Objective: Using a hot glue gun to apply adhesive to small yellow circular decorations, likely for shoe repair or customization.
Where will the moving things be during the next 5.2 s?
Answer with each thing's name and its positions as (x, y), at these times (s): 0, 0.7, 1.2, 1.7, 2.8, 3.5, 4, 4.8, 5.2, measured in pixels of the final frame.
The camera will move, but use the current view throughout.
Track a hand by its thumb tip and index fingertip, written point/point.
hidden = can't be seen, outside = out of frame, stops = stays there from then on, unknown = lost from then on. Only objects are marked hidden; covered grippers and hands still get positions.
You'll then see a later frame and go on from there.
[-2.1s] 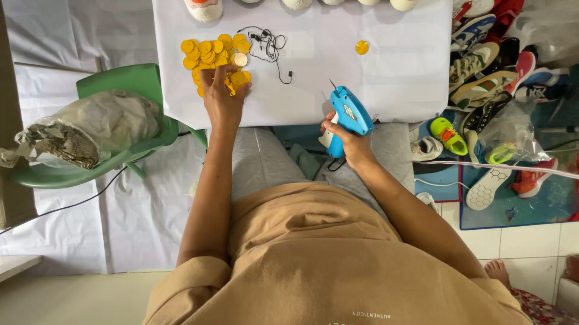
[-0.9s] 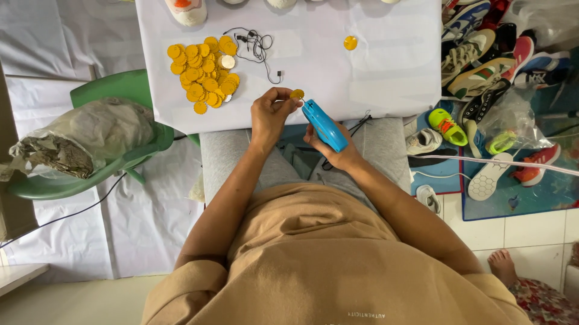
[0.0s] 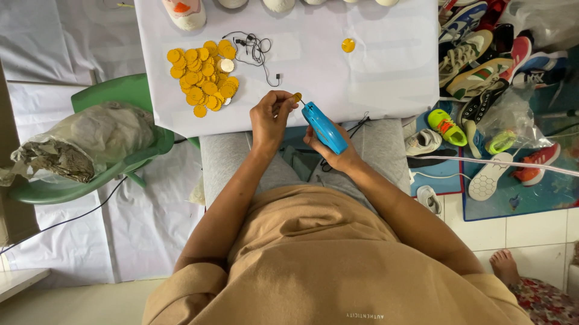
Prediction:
left hand: (290, 99)/(292, 98) (302, 103)/(307, 103) (300, 105)/(303, 106) (297, 108)/(301, 107) (301, 113)/(302, 111) (301, 112)/(301, 105) (298, 112)/(302, 111) (299, 113)/(301, 114) (299, 112)/(298, 105)

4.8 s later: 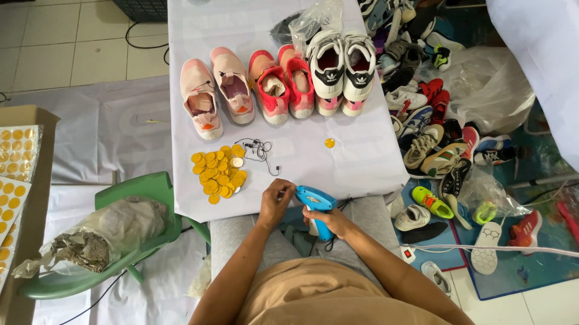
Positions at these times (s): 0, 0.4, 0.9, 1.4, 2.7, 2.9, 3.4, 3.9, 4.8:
blue tagging gun: (316, 202) (315, 201) (315, 201) (332, 188) (308, 202) stops
left hand: (294, 188)/(295, 189) (293, 187)/(292, 182) (292, 189)/(292, 187) (299, 196)/(299, 193) (282, 184)/(281, 183) (283, 184)/(281, 183) (288, 188)/(288, 187) (287, 190)/(288, 188) (282, 183)/(283, 183)
right hand: (302, 214)/(302, 212) (302, 215)/(301, 207) (301, 215)/(302, 206) (312, 197)/(316, 191) (293, 213)/(301, 209) (293, 215)/(300, 208) (294, 215)/(298, 210) (299, 217)/(305, 211) (300, 214)/(302, 209)

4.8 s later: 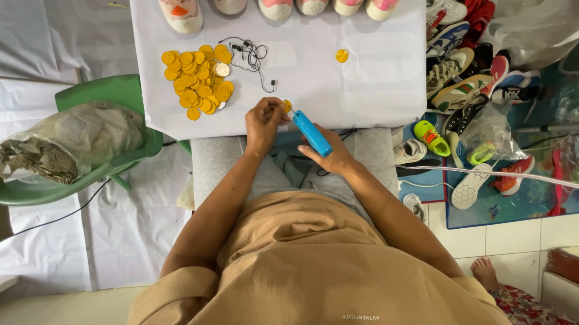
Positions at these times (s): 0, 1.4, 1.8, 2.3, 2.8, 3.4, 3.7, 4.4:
blue tagging gun: (312, 134) (346, 115) (343, 117) (341, 121) stops
yellow round tag: (287, 106) (315, 126) (314, 127) (312, 132) (311, 135) (310, 135) (314, 129) (300, 116)
left hand: (281, 106)/(283, 106) (309, 127)/(312, 118) (309, 128)/(312, 125) (309, 132)/(310, 128) (308, 134)/(308, 132) (310, 133)/(309, 131) (314, 132)/(314, 121) (303, 116)/(305, 116)
right hand: (301, 146)/(304, 139) (319, 127)/(325, 117) (317, 129)/(323, 121) (316, 133)/(321, 124) (314, 135)/(319, 126) (314, 136)/(319, 128) (314, 130)/(321, 117) (314, 131)/(319, 127)

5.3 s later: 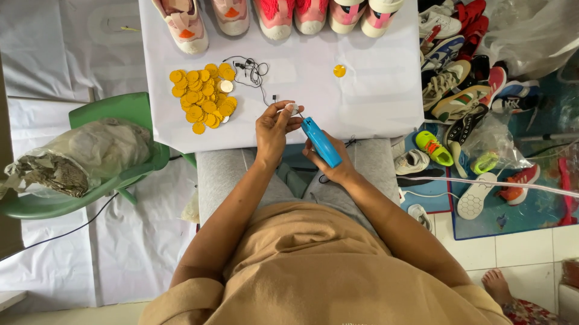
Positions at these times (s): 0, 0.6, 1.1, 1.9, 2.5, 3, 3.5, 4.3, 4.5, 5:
blue tagging gun: (321, 143) (321, 142) (322, 140) (321, 143) (327, 140) (326, 145) (329, 141) (315, 148) (323, 143) (349, 123)
left hand: (289, 106)/(294, 103) (292, 112)/(295, 106) (290, 112)/(292, 106) (291, 112)/(292, 108) (302, 124)/(311, 117) (302, 128)/(310, 120) (304, 128)/(310, 119) (284, 110)/(287, 107) (280, 106)/(284, 102) (302, 121)/(308, 115)
right hand: (301, 150)/(305, 145) (303, 147)/(307, 145) (305, 146)/(307, 144) (304, 149)/(307, 146) (310, 146)/(312, 145) (307, 149)/(312, 147) (305, 151)/(308, 139) (304, 157)/(309, 149) (307, 154)/(310, 145) (323, 130)/(327, 124)

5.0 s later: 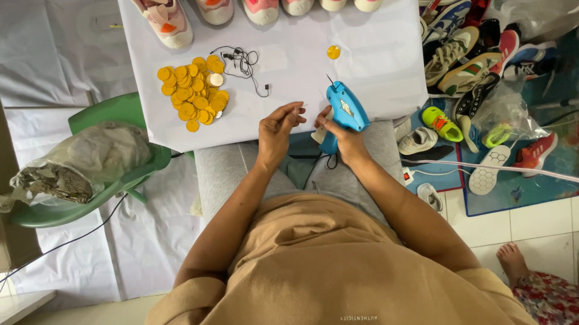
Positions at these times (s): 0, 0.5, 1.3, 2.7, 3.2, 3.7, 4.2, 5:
blue tagging gun: (345, 109) (348, 108) (348, 108) (369, 108) (371, 108) (376, 97) (367, 102) (342, 115)
yellow round tag: (293, 105) (311, 116) (316, 120) (346, 37) stops
yellow round tag: (333, 52) (333, 52) (333, 52) (333, 52) (333, 52) (333, 52) (326, 51) (302, 74)
left hand: (296, 112)/(301, 104) (305, 120)/(310, 108) (316, 130)/(314, 113) (328, 86)/(319, 59) (324, 91)/(322, 67) (305, 113)/(306, 98) (327, 72)/(327, 51) (292, 81)/(303, 68)
right hand: (318, 119)/(322, 113) (320, 120)/(324, 110) (320, 120)/(326, 111) (349, 111)/(347, 100) (353, 110)/(353, 104) (362, 94)/(357, 94) (350, 105)/(348, 98) (318, 124)/(319, 120)

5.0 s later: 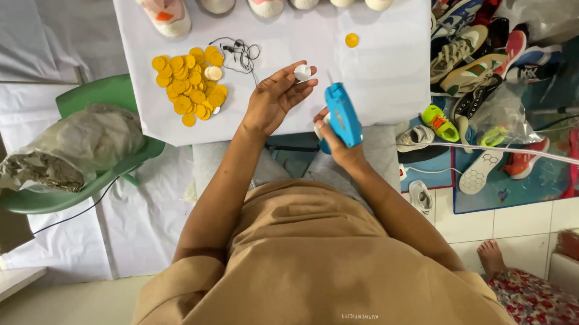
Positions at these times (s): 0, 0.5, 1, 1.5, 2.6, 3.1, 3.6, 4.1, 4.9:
blue tagging gun: (342, 116) (327, 130) (328, 133) (331, 133) (342, 126) (339, 130) (338, 126) stops
yellow round tag: (303, 72) (303, 91) (304, 94) (307, 94) hidden hidden hidden hidden hidden
left hand: (291, 76)/(304, 63) (301, 91)/(303, 83) (298, 92)/(300, 86) (300, 93)/(305, 83) (307, 99)/(312, 97) (307, 109)/(308, 107) (306, 110)/(305, 97) (309, 118)/(313, 117) (289, 92)/(298, 103)
right hand: (316, 124)/(317, 120) (307, 135)/(309, 129) (310, 136)/(312, 132) (310, 138)/(313, 133) (324, 138)/(316, 135) (323, 142)/(317, 141) (316, 138)/(314, 134) (314, 140)/(309, 130) (320, 144)/(317, 141)

